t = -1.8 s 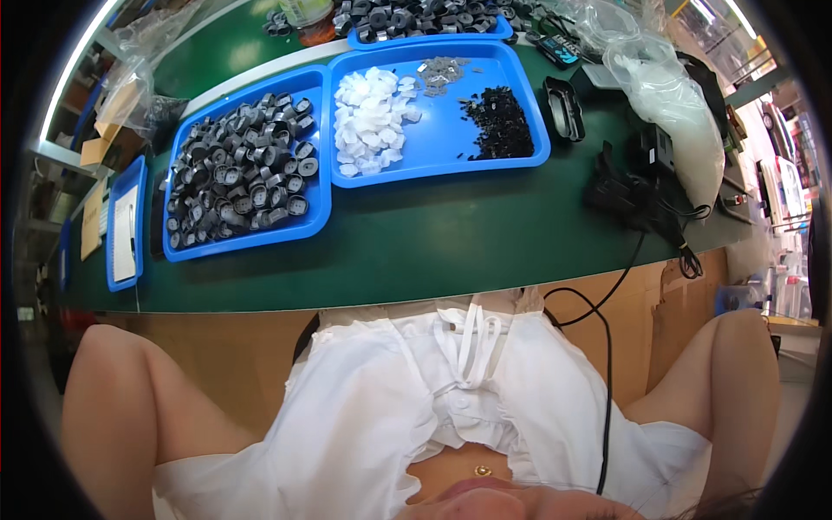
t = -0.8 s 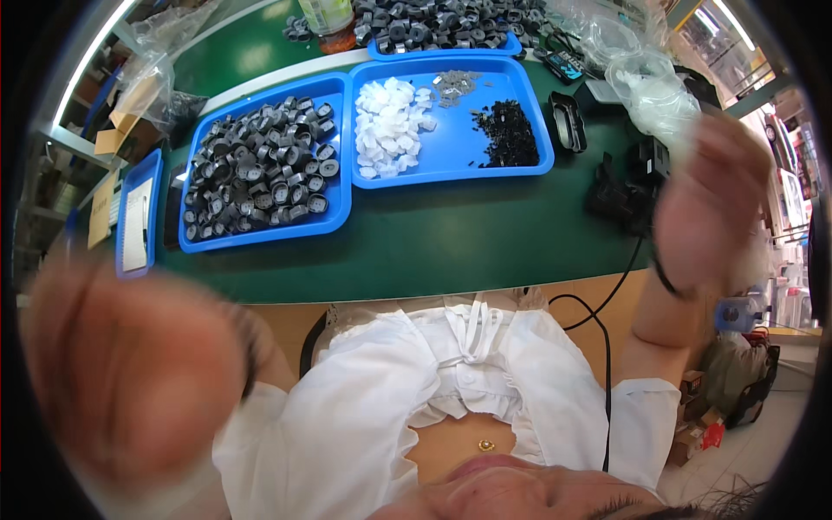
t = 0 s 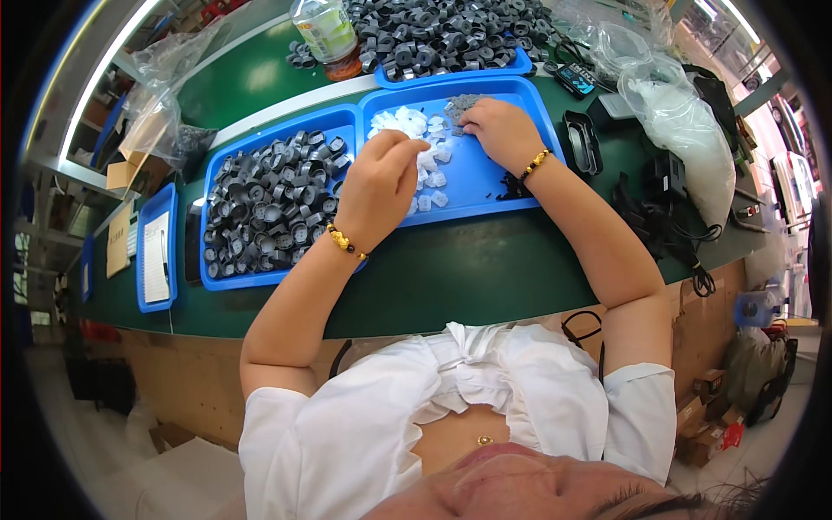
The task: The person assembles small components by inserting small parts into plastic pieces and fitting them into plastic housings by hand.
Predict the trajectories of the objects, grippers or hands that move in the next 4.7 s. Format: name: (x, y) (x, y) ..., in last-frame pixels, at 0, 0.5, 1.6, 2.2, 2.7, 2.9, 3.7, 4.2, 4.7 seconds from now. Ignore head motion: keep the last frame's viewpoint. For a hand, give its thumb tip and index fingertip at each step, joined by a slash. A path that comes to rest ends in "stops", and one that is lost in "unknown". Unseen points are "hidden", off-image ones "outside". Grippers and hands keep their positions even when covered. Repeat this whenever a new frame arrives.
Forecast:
small white plastic piece: hidden (433, 184) hidden (454, 221) (453, 205) (453, 208) (445, 207) (441, 206) (429, 193)
left hand: (414, 161)/(428, 154) (432, 194)/(439, 174) (457, 222)/(466, 221) (449, 222)/(454, 224) (440, 210)/(454, 188) (445, 217)/(453, 192) (441, 217)/(444, 198) (441, 212)/(439, 195) (432, 199)/(434, 183)
right hand: (471, 124)/(467, 119) (500, 135)/(501, 131) (469, 219)/(469, 212) (481, 225)/(471, 211) (481, 211)/(476, 199) (487, 217)/(472, 202) (468, 218)/(467, 205) (463, 206)/(467, 202) (491, 139)/(493, 135)

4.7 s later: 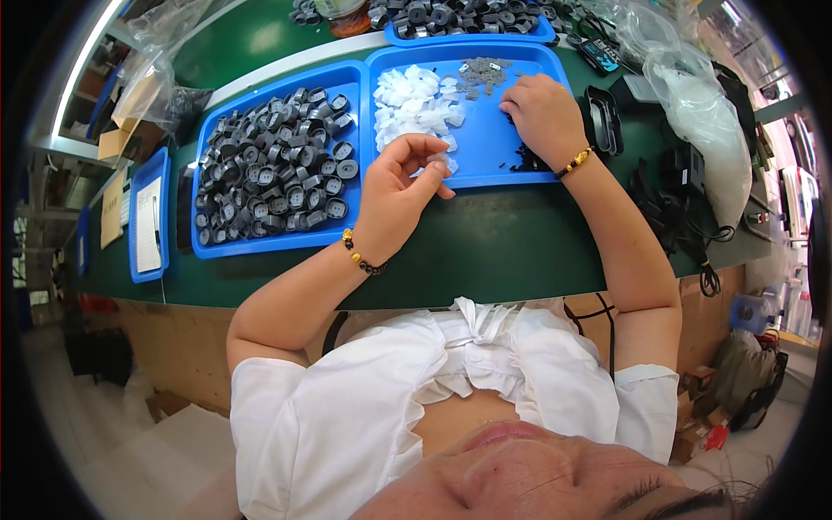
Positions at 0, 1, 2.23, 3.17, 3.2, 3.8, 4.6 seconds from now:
small white plastic piece: (437, 159) (458, 157) (463, 179) (446, 162) (444, 161) (452, 170) hidden
right hand: (505, 106)/(507, 102) (481, 159)/(472, 142) (481, 179)/(505, 155) (517, 24)/(511, 14) (513, 20)/(507, 10) (496, 13)/(490, 3) outside

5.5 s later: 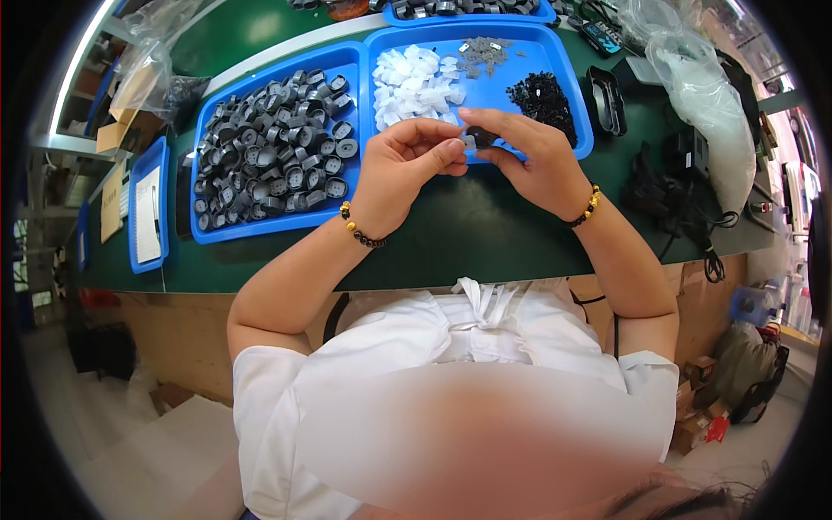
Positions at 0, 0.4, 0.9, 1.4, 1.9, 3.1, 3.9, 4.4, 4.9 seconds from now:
dark grey plastic housing: (481, 136) (473, 148) (470, 156) (472, 164) (476, 182) hidden hidden hidden hidden
small white plastic piece: hidden hidden hidden hidden hidden hidden (446, 116) (461, 136) (459, 142)
left hand: (453, 145)/(455, 132) (460, 156)/(457, 146) (461, 155)/(457, 141) (459, 160)/(468, 151) (467, 184)/(477, 177) (438, 135)/(456, 123) (435, 115)/(452, 105) (453, 146)/(468, 122) (458, 151)/(463, 123)
right hand: (488, 149)/(468, 118) (486, 160)/(466, 131) (485, 168)/(462, 140) (480, 184)/(460, 151) (478, 202)/(457, 170) (515, 125)/(508, 116) (502, 117)/(498, 110) (489, 138)/(482, 132) (481, 144)/(476, 138)

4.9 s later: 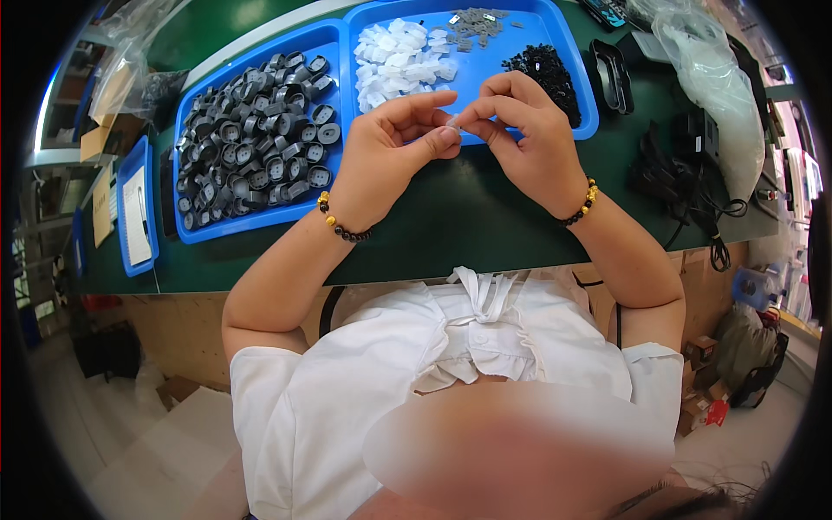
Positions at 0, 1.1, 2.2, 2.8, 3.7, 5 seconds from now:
small white plastic piece: (452, 123) (450, 121) (422, 106) (444, 114) (450, 103) (462, 125)
tiny black insert: hidden (456, 123) hidden hidden (456, 103) (464, 127)
left hand: (451, 133)/(457, 102) (448, 128)/(450, 106) (432, 114)/(434, 94) (442, 118)/(450, 102) (439, 111)/(451, 88) (447, 136)/(461, 109)
right hand: (477, 124)/(471, 118) (471, 129)/(464, 95) (518, 27)/(517, 18) (497, 28)/(486, 20) (491, 109)/(481, 97) (488, 126)/(479, 103)

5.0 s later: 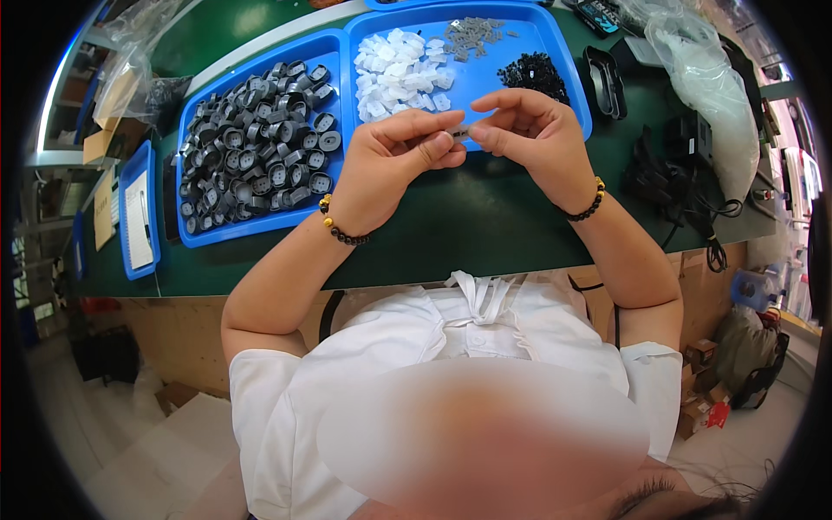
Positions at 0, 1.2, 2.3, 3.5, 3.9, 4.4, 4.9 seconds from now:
dark grey plastic housing: hidden hidden (465, 94) (464, 132) (459, 143) (463, 140) (459, 160)
left hand: (444, 143)/(457, 117) (445, 131)/(448, 113) (442, 126)/(453, 107) (445, 137)/(443, 123) (445, 137)/(446, 120) (441, 138)/(451, 130) (455, 165)/(459, 154)
right hand: (483, 133)/(474, 111) (483, 101)/(483, 79) (463, 102)/(445, 81) (473, 146)/(462, 116) (473, 154)/(457, 127) (473, 162)/(456, 125) (468, 178)/(449, 145)

